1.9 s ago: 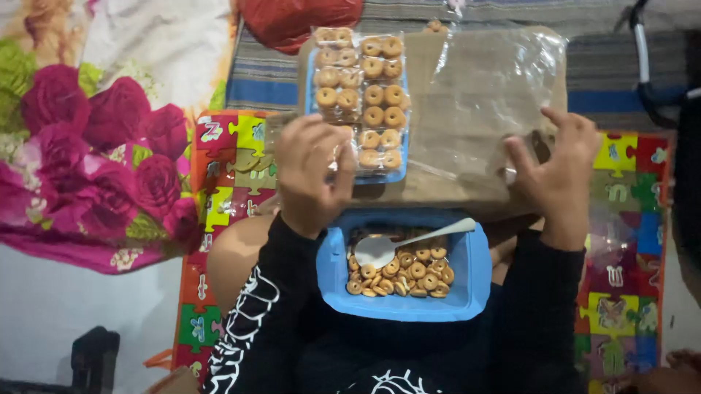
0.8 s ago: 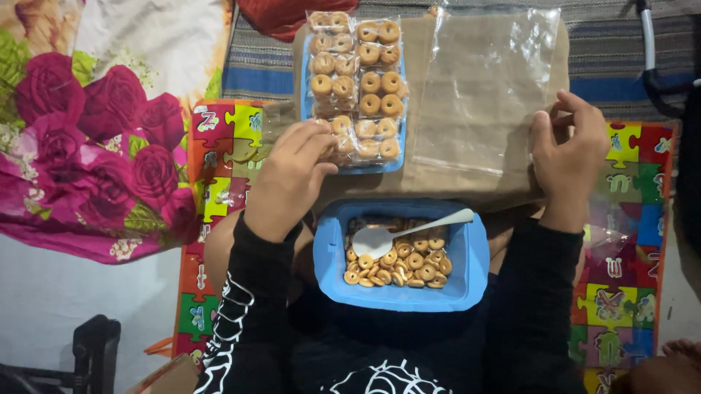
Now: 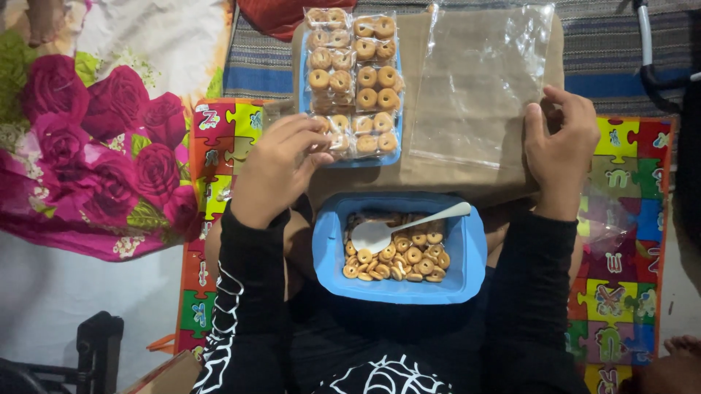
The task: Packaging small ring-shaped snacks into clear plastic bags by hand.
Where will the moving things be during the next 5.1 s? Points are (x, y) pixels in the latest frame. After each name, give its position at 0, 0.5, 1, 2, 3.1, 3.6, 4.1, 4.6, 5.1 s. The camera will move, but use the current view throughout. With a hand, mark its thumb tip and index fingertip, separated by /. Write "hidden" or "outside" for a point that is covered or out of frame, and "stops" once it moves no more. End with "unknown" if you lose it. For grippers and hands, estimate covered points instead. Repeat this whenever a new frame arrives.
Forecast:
large clear plastic bag: (479, 90) (479, 90) (479, 90) (482, 103) (488, 108) (480, 99) (486, 108) stops
small packet of ring snacks: (328, 22) (325, 26) (320, 10) (643, 114) (542, 192) (564, 174) (514, 132) (502, 125) (504, 124)
left hand: (333, 157)/(328, 142) (308, 1)/(312, 1) outside (475, 169)/(481, 142) (460, 143)/(478, 139) (477, 126)/(503, 114) (497, 136)/(509, 119) (490, 146)/(509, 130) (489, 159)/(512, 144)
right hand: (534, 105)/(545, 91) (532, 109)/(540, 94) (530, 111)/(538, 96) (659, 125)/(655, 122) (555, 202)/(560, 187) (562, 190)/(585, 188) (506, 153)/(507, 163) (486, 177)/(484, 168) (486, 180)/(499, 160)

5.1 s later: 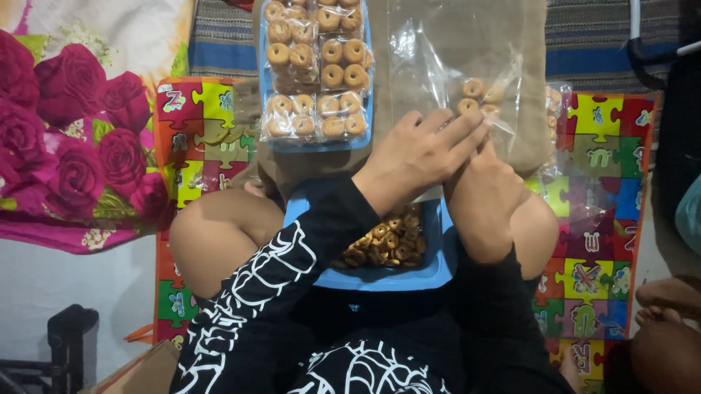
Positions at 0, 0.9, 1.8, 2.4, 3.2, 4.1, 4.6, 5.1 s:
large clear plastic bag: (455, 82) (450, 81) (445, 82) (445, 82) (428, 95) (424, 97) (426, 105) (426, 111)
small packet of ring snacks: (480, 100) (434, 123) stops
small packet of ring snacks: (342, 115) (342, 115) (428, 164) (510, 205) (479, 210) (471, 210) (449, 220) (447, 217)
left hand: (462, 138)/(485, 120) (431, 162)/(445, 149) (388, 175)/(397, 158) (421, 193)/(423, 158) (432, 174)/(430, 143) (413, 162)/(418, 171) (423, 166)/(436, 166) (420, 160)/(428, 160)
right hand: (461, 160)/(475, 138) (470, 168)/(478, 179) (441, 196)/(475, 119) (512, 210)/(522, 200) (486, 216)/(496, 202) (479, 217)/(487, 223) (453, 228)/(456, 234) (453, 228)/(455, 233)

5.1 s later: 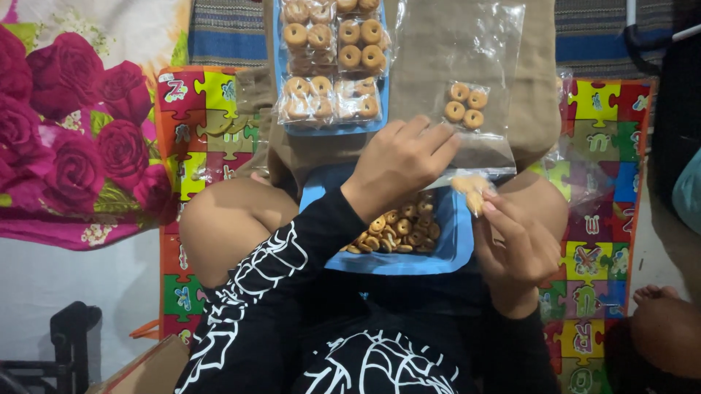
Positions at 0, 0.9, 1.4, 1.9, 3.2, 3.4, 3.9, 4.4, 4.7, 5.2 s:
large clear plastic bag: (456, 84) (453, 77) (449, 81) (446, 79) (441, 83) (448, 77) (450, 75) (456, 74) (470, 92) (463, 91)
small packet of ring snacks: (466, 106) (466, 106) (466, 106) (466, 106) (464, 70) (469, 61) (464, 39) (462, 28) (472, 59) (478, 42)
small packet of ring snacks: (473, 192) (475, 115) (462, 105) (462, 105) (472, 78) (477, 70) (477, 58) (472, 44) (479, 78) (483, 53)
left hand: (443, 138)/(451, 138) (464, 154)/(484, 135) (447, 147)/(463, 133) (440, 139)/(445, 133) (458, 153)/(467, 143) (461, 158)/(468, 147) (461, 156)/(470, 146) (444, 143)/(463, 117) (440, 178)/(455, 130) (416, 165)/(434, 120)
right hand: (479, 202)/(481, 207) (471, 149)/(471, 157) (455, 145)/(474, 160) (463, 171)/(445, 144) (433, 133)/(450, 113) (432, 141)/(449, 120) (422, 114)/(454, 74) (452, 98)/(457, 64) (453, 114)/(452, 72) (436, 112)/(461, 65)

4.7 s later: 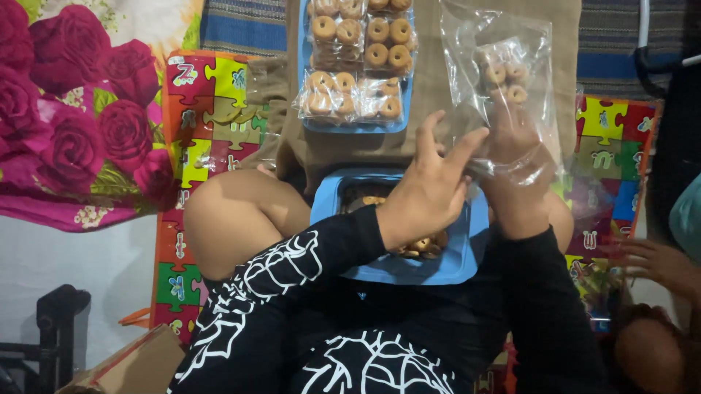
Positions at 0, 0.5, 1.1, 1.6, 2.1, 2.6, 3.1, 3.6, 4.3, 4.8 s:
large clear plastic bag: (501, 96) (491, 94) (494, 96) (491, 98) (485, 96) (482, 95) (485, 95) (485, 95) (485, 101) (476, 102)
small packet of ring snacks: (499, 63) (509, 47) (515, 65) (520, 54) (512, 42) (504, 39) (513, 43) (517, 37) (518, 43) (518, 45)
small packet of ring snacks: (506, 83) (513, 58) (495, 76) (506, 60) (503, 48) (497, 45) (510, 48) (514, 43) (516, 50) (517, 53)
left hand: (459, 181)/(482, 133) (436, 165)/(458, 122) (443, 166)/(460, 119) (442, 166)/(460, 118) (444, 163)/(462, 118) (443, 161)/(460, 117) (440, 162)/(457, 114) (446, 164)/(460, 113) (491, 33)/(506, 36) (502, 41)/(506, 35)
right hand: (475, 117)/(478, 75) (458, 114)/(488, 69) (477, 101)/(487, 95) (463, 105)/(490, 84) (471, 102)/(485, 65) (470, 100)/(473, 63) (458, 99)/(494, 63) (458, 103)/(488, 75) (466, 108)/(494, 67) (452, 167)/(465, 106)

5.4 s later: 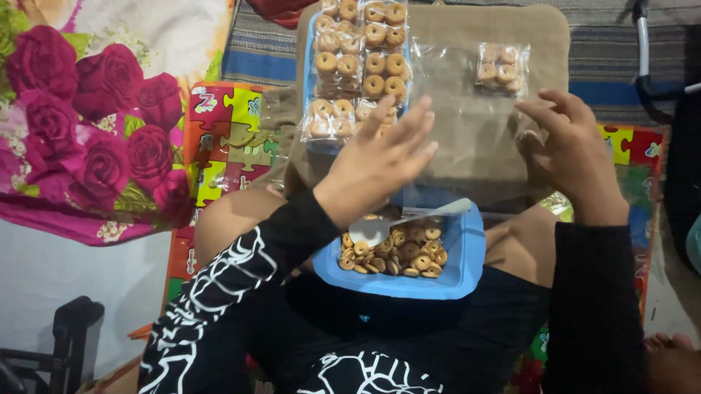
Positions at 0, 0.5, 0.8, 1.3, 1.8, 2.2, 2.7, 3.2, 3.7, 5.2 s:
large clear plastic bag: (469, 123) (567, 127) (548, 97) (551, 90) (518, 88) (522, 91) (525, 72) (524, 91) (514, 146) (473, 112)
small packet of ring snacks: (501, 67) (515, 82) (510, 119) (512, 110) (479, 127) (479, 143) (475, 139) (482, 141) (531, 99) hidden
small packet of ring snacks: (498, 72) (515, 87) (508, 124) (515, 118) (478, 136) (477, 151) (474, 147) (481, 147) (530, 103) hidden
left hand: (386, 157)/(431, 143) (501, 111)/(517, 109) (618, 21)/outside (483, 131)/(460, 76) (459, 128)/(458, 123) (451, 123)/(453, 116) (447, 130)/(445, 123) (455, 136)/(447, 107) (459, 153)/(422, 62) (332, 73)/(327, 41)
right hand: (534, 138)/(524, 105) (548, 118)/(551, 111) (531, 139)/(559, 88) (545, 105)/(550, 76) (508, 123)/(489, 115) (486, 181)/(488, 133) (512, 143)/(505, 119) (480, 154)/(502, 130) (502, 122)/(496, 130) (381, 44)/outside

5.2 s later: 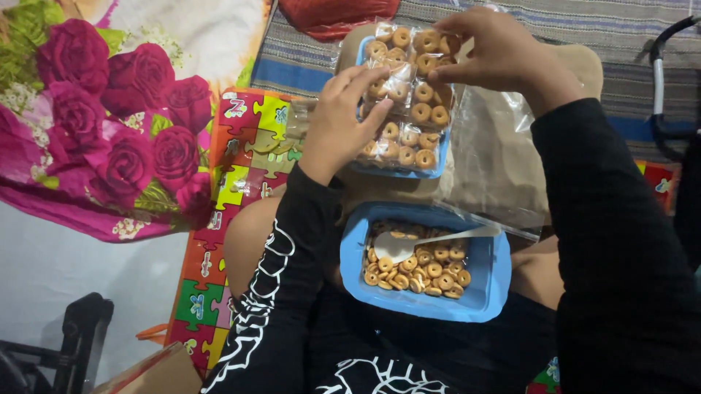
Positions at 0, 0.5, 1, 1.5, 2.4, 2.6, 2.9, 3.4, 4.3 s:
large clear plastic bag: (502, 153) (502, 153) (502, 153) (502, 153) (502, 153) (502, 153) (502, 153) (502, 153) (514, 144)
small packet of ring snacks: (437, 53) (438, 58) (573, 88) (586, 247) (573, 223) (563, 220) (595, 226) (581, 241) (595, 268)
small packet of ring snacks: hidden (436, 66) (562, 96) (568, 248) (535, 216) (513, 210) (471, 115) (461, 95) (447, 65)
left hand: (389, 102)/(386, 71) (388, 103)/(385, 71) (411, 108)/(402, 62) (489, 233)/(509, 214) (535, 217)/(542, 201) (516, 207)/(523, 200) (477, 101)/(467, 80) unknown
right hand: (435, 76)/(439, 31) (441, 68)/(443, 38) (558, 94)/(558, 75) (579, 245)/(598, 222) (558, 222)/(569, 211) (538, 215)/(565, 193) (585, 217)/(583, 215) (575, 230)/(574, 229) (593, 260)/(610, 252)

